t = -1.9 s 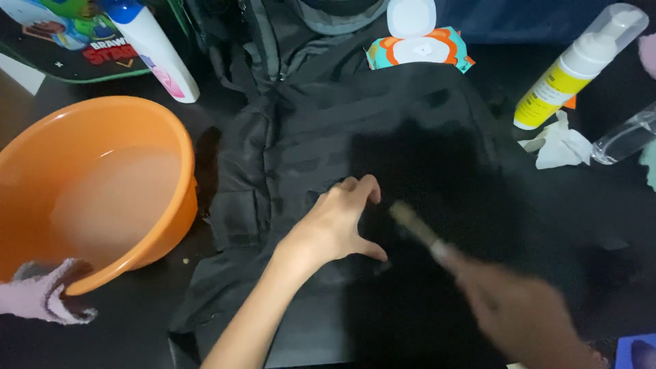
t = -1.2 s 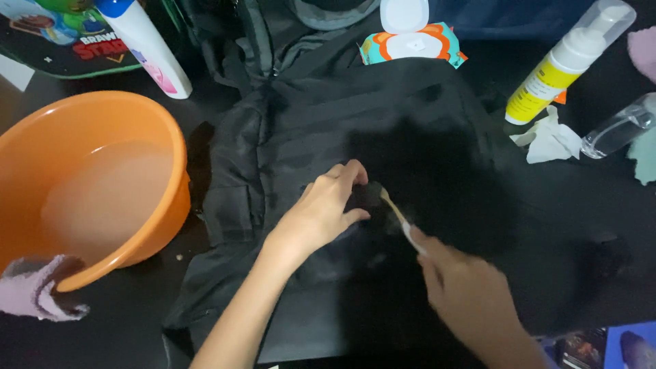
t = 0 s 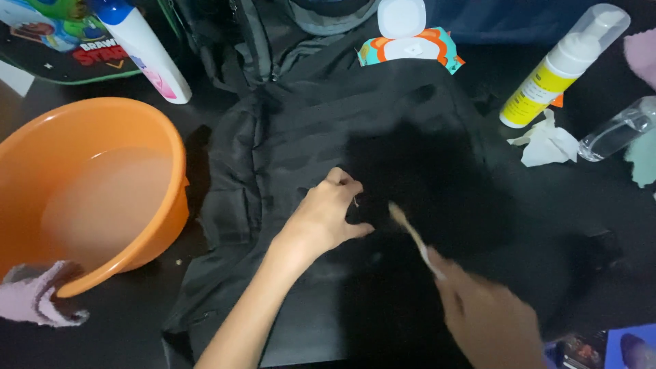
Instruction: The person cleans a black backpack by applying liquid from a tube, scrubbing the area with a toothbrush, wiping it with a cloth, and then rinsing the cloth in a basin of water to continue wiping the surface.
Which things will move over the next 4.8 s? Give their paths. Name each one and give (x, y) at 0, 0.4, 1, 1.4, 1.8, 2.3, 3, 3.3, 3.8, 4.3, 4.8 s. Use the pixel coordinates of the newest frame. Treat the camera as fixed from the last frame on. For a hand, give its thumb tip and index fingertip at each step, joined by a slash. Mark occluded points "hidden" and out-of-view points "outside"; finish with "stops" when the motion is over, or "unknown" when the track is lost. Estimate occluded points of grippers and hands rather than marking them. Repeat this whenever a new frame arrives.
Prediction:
beige toothbrush with white grip: (428, 258) (414, 279) (441, 257) (452, 256) (447, 268) (428, 260) (451, 222) (442, 230) (440, 217) (445, 218) (437, 229)
left hand: (369, 228)/(361, 193) (361, 194)/(348, 192) (369, 206)/(356, 190) (361, 205)/(355, 189) (362, 202)/(357, 189) (360, 203)/(354, 188) (361, 205)/(351, 192) (360, 204)/(350, 193) stops
right hand: (441, 285)/(431, 250) (450, 298)/(425, 256) (467, 289)/(444, 257) (461, 270)/(448, 220) (457, 288)/(445, 249) (446, 300)/(424, 250) (472, 275)/(440, 233) (462, 264)/(437, 222) (453, 248)/(436, 210) (461, 261)/(435, 219) (462, 266)/(434, 227)

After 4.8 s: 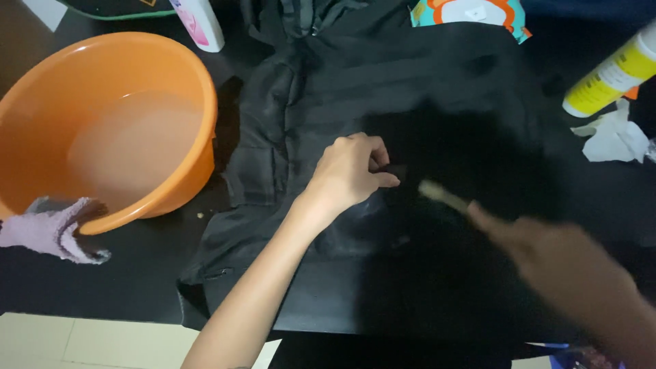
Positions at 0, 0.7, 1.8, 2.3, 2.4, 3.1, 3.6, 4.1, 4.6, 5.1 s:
beige toothbrush with white grip: (476, 214) (469, 199) (475, 224) (424, 274) (437, 272) (420, 276) (448, 266) (576, 162) (565, 150) (565, 150)
white wet wipe: (614, 138) (614, 138) (614, 138) (614, 138) (614, 138) (614, 138) (614, 138) (614, 138) (604, 133) (645, 130)
left hand: (395, 182)/(384, 169) (396, 180)/(385, 169) (395, 174)/(386, 166) (398, 174)/(386, 165) (398, 175)/(386, 166) (398, 177)/(385, 165) (398, 177)/(385, 165) (393, 163)/(392, 162) (395, 173)/(390, 157) (396, 175)/(392, 158)
right hand: (499, 256)/(472, 211) (487, 232)/(469, 192) (494, 280)/(458, 231) (460, 310)/(433, 258) (469, 311)/(435, 259) (457, 313)/(424, 263) (480, 305)/(451, 278) (580, 201)/(584, 143) (591, 145)/(626, 124) outside/(655, 99)

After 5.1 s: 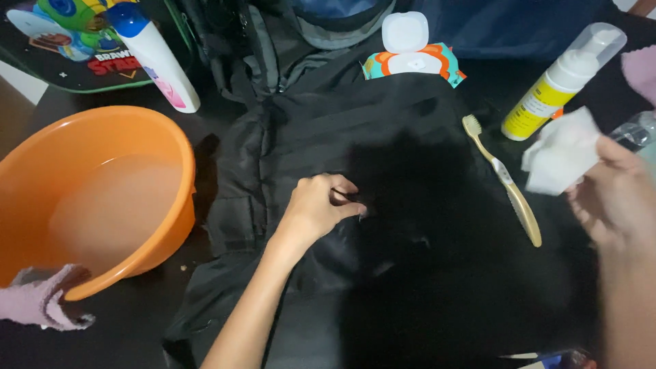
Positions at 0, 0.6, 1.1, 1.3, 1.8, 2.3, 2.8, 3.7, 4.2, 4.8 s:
white wet wipe: (561, 152) (386, 211) (387, 219) (411, 250) (415, 233) (397, 258) (408, 244) (383, 243) (329, 237) (360, 259)
left hand: (363, 210)/(359, 195) (364, 217)/(355, 199) (365, 216)/(361, 197) (365, 217)/(359, 195) (366, 217)/(358, 196) (365, 217)/(358, 195) (366, 215)/(358, 193) (376, 285)/(390, 257) (363, 296)/(343, 251) (375, 322)/(374, 268)
right hand: (569, 152)/(563, 126) (392, 245)/(380, 230) (373, 309)/(384, 224) (409, 337)/(409, 249) (403, 307)/(416, 237) (378, 340)/(390, 270) (389, 303)/(408, 257) (436, 266)/(404, 244) (397, 276)/(389, 226) (397, 272)/(405, 212)

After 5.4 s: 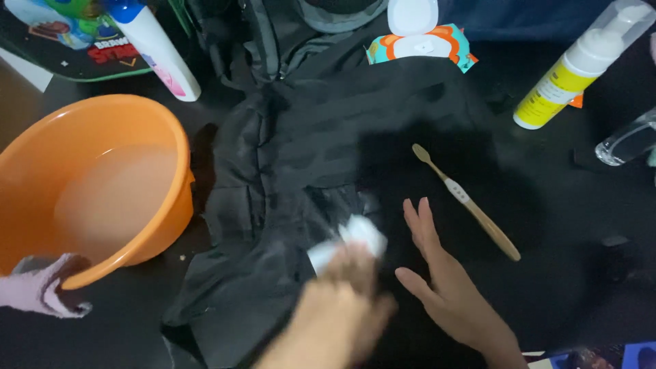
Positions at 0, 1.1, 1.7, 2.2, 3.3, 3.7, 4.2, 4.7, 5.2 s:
white wet wipe: (351, 242) (347, 249) (342, 261) (388, 255) (346, 235) (424, 221) (427, 228) (477, 194) (428, 212)
left hand: (385, 294)/(362, 240) (387, 309)/(371, 257) (370, 310)/(371, 270) (339, 284)/(323, 234) (344, 291)/(298, 232) (345, 296)/(327, 243) (346, 293)/(325, 245) (337, 275)/(316, 234) (354, 271)/(320, 221)
right hand: (398, 266)/(426, 197) (412, 261)/(439, 193) (452, 238)/(468, 191) (381, 317)/(366, 263) (325, 315)/(319, 245) (370, 299)/(389, 224) (374, 307)/(388, 231) (491, 240)/(483, 209) (414, 282)/(415, 217)

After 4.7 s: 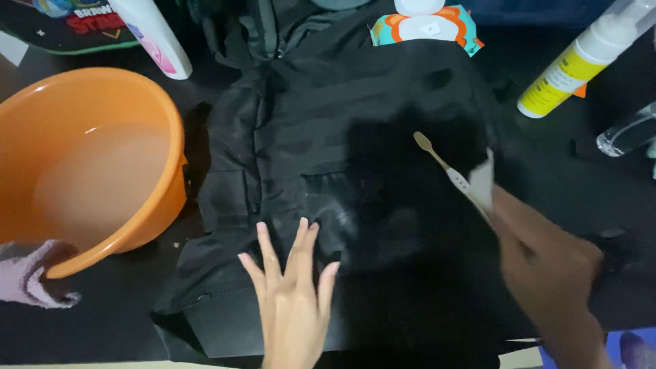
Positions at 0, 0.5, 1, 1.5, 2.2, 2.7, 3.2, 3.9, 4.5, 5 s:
white wet wipe: (482, 182) (430, 199) (425, 198) (419, 185) (316, 186) (320, 202) (324, 216) (336, 253) (425, 205) (374, 248)
left hand: (336, 263)/(315, 221) (353, 258)/(320, 208) (356, 254)/(327, 204) (375, 276)/(373, 250) (371, 297)/(356, 236) (369, 299)/(360, 231) (367, 298)/(359, 236) (338, 267)/(304, 193) (341, 275)/(303, 195) (339, 273)/(300, 192)
right hand: (493, 228)/(487, 197) (413, 270)/(416, 205) (415, 271)/(421, 198) (422, 235)/(409, 184) (305, 228)/(295, 185) (331, 246)/(310, 212) (333, 245)/(319, 219) (352, 295)/(330, 256) (399, 259)/(399, 203) (378, 299)/(366, 239)

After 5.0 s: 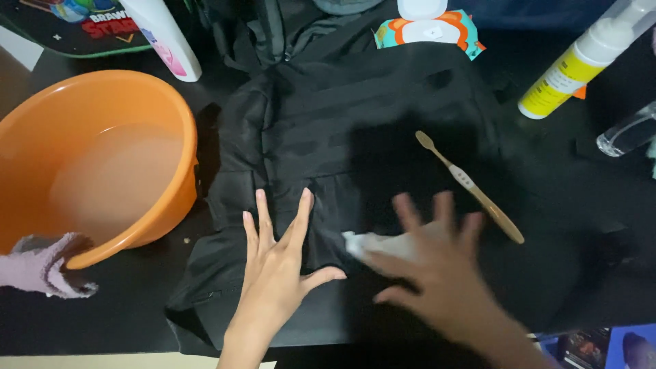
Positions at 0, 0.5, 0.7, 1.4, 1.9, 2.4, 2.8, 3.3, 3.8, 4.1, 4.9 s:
white wet wipe: (379, 246) (418, 200) (427, 197) (437, 233) (425, 249) (585, 204) (623, 182) (630, 196) stops
clear spray bottle with pink top: (627, 132) (627, 132) (627, 132) (627, 132) (627, 132) (627, 132) (627, 132) (627, 132) (565, 211) (506, 285) (531, 270)
left hand: (344, 270)/(308, 191) (346, 270)/(307, 189) (345, 270)/(305, 190) (346, 271)/(304, 192) (345, 273)/(305, 194) (345, 274)/(304, 195) (343, 274)/(303, 197) (342, 273)/(308, 196) (354, 267)/(344, 208) (381, 238)/(386, 209) (311, 228)/(313, 206)
right hand: (383, 297)/(371, 238) (399, 254)/(398, 213) (408, 260)/(409, 194) (425, 297)/(424, 226) (435, 297)/(412, 247) (604, 187)/(559, 171) (651, 166)/(653, 186) (655, 124)/outside outside (522, 279)/(487, 216) (495, 280)/(514, 228)

